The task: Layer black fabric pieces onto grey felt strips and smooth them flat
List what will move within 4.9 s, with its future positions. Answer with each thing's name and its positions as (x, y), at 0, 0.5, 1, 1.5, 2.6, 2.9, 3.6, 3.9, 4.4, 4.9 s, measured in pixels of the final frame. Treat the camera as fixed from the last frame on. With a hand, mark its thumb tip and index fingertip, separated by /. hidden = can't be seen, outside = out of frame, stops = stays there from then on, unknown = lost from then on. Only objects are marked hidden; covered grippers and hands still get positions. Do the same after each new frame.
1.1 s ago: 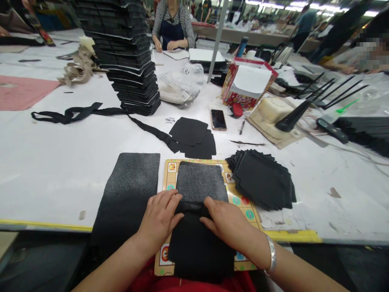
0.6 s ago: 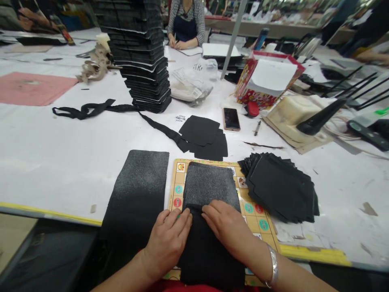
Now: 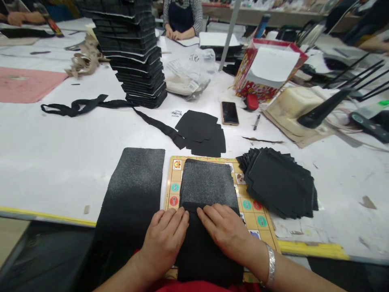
black notched fabric piece: (205, 247) (210, 251) (216, 252) (219, 256) (287, 186) stops
left hand: (186, 225)/(192, 213) (197, 229)/(196, 212) (206, 235)/(207, 213) (209, 246)/(213, 216) (191, 222)/(197, 214) (190, 211)/(194, 199) (191, 210)/(189, 192) (192, 219)/(195, 211) (191, 218)/(193, 209) (195, 218)/(195, 202)
right hand: (207, 221)/(197, 212) (210, 223)/(201, 213) (234, 232)/(221, 220) (241, 235)/(229, 219) (306, 180)/(309, 169) (274, 188)/(271, 186) (206, 211)/(206, 201) (204, 208)/(207, 206) (207, 207)/(201, 205) (209, 214)/(200, 207)

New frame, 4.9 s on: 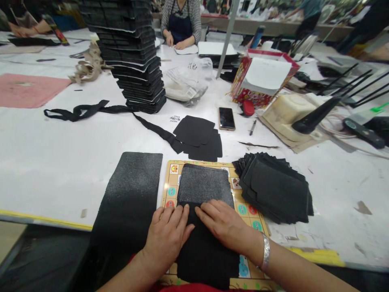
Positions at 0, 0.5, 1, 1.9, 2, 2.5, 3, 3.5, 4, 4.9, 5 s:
black notched fabric piece: (204, 246) (205, 247) (212, 248) (206, 247) (208, 247) (276, 190) (280, 190) stops
black notched fabric piece: hidden hidden hidden hidden hidden (213, 238) (212, 249) (208, 248) (206, 249) stops
left hand: (190, 222)/(190, 207) (197, 226)/(196, 213) (205, 234)/(207, 212) (197, 229)/(193, 208) (197, 227)/(194, 207) (195, 233)/(204, 226) (190, 236)/(197, 231) (188, 219)/(191, 206) (190, 228)/(193, 219) (189, 226)/(189, 214) (192, 226)/(190, 210)
right hand: (204, 219)/(195, 211) (217, 221)/(207, 213) (230, 225)/(219, 214) (221, 228)/(222, 222) (223, 234)/(227, 234) (302, 187)/(305, 188) (220, 214)/(217, 214) (208, 218)/(206, 220) (211, 224)/(218, 218) (204, 221)/(194, 212) (203, 222)/(194, 212)

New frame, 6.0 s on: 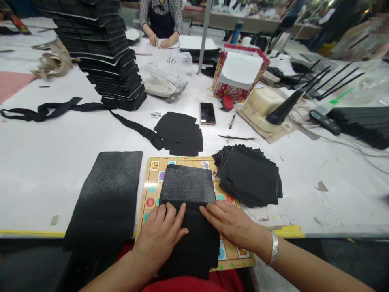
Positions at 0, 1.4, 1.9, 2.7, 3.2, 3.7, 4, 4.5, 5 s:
black notched fabric piece: (193, 241) (252, 194) (254, 180) (252, 176) stops
stack of black fabric pieces with grey edges: (188, 186) (199, 193) (192, 207) (185, 220) (185, 221) (185, 219) (185, 218) (186, 220) (187, 222)
right hand: (213, 218)/(202, 211) (266, 189)/(267, 187) (270, 168)/(269, 161) (185, 206)/(186, 208) (190, 213)/(195, 206) (179, 207)/(184, 206) (184, 209)/(174, 204) (184, 213)/(175, 205) (201, 211)/(191, 205)

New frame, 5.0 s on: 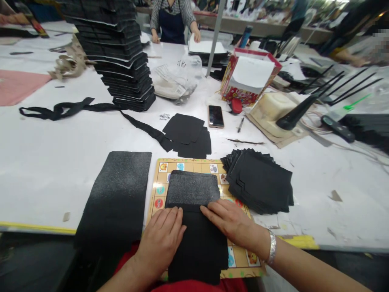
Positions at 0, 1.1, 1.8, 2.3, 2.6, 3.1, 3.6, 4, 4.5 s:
left hand: (184, 224)/(186, 210) (180, 225)/(178, 212) (179, 214)/(183, 199) (180, 216)/(179, 206) (178, 218)/(178, 207) (180, 218)/(179, 205) (186, 220)/(184, 205) (191, 225)/(192, 205) (194, 227)/(191, 205)
right hand: (211, 216)/(200, 209) (206, 214)/(199, 211) (199, 213)/(198, 215) (193, 210)/(202, 207) (192, 206)/(188, 204) (194, 212)/(186, 205) (201, 214)/(193, 206) (218, 215)/(207, 208) (218, 219)/(207, 208)

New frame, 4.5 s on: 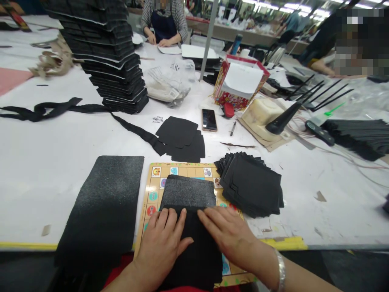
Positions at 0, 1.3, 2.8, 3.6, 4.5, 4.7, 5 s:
left hand: (188, 235)/(185, 211) (175, 217)/(174, 200) (184, 224)/(181, 207) (190, 229)/(189, 206) (176, 216)/(177, 197) stops
right hand: (212, 225)/(201, 214) (201, 213)/(208, 209) (206, 215)/(195, 208) (218, 223)/(207, 212) (193, 205)/(191, 206) (191, 204)/(190, 205) (191, 213)/(189, 211)

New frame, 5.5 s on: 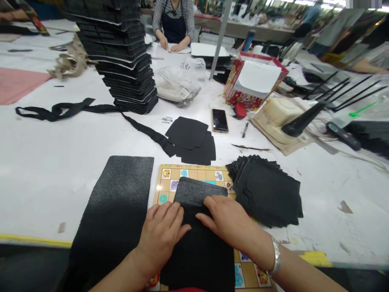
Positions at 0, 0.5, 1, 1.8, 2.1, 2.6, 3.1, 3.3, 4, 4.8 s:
stack of black fabric pieces with grey edges: (200, 234) (199, 229) (200, 231) (207, 236) (207, 238) (199, 235) (196, 234) stops
left hand: (187, 221)/(185, 208) (185, 222)/(183, 210) (182, 216)/(176, 199) (199, 234)/(202, 207) (200, 235)/(205, 207) (186, 224)/(187, 212) (183, 214)/(185, 198) (182, 214)/(184, 198) (185, 219)/(184, 209) (184, 222)/(182, 204)
right hand: (200, 214)/(207, 211) (200, 213)/(190, 205) (197, 215)/(190, 208) (227, 221)/(214, 212) (247, 228)/(234, 217) (215, 217)/(208, 214) (199, 208)/(199, 209) (197, 213)/(197, 216) (193, 211)/(201, 209) (193, 215)/(185, 207)

